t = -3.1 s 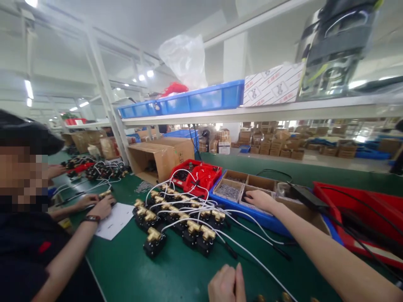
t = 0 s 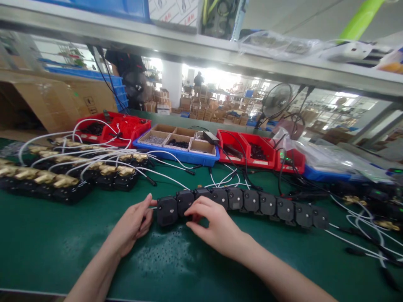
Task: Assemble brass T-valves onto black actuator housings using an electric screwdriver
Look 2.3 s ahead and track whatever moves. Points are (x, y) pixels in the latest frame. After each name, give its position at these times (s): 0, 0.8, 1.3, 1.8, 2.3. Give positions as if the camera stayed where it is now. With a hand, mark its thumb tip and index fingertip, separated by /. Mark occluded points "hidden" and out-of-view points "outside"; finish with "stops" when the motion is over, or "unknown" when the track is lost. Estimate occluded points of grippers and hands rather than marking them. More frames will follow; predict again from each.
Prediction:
small black plastic part: hidden (189, 191) (178, 201) (195, 175) (184, 187)
left hand: (158, 196)/(156, 210) (165, 207)/(161, 205) (159, 198)/(152, 221) (159, 197)/(156, 220) (159, 197)/(155, 218)
right hand: (190, 224)/(184, 220) (188, 194)/(187, 191) (180, 204)/(176, 203) (195, 180)/(194, 175) (184, 191)/(183, 187)

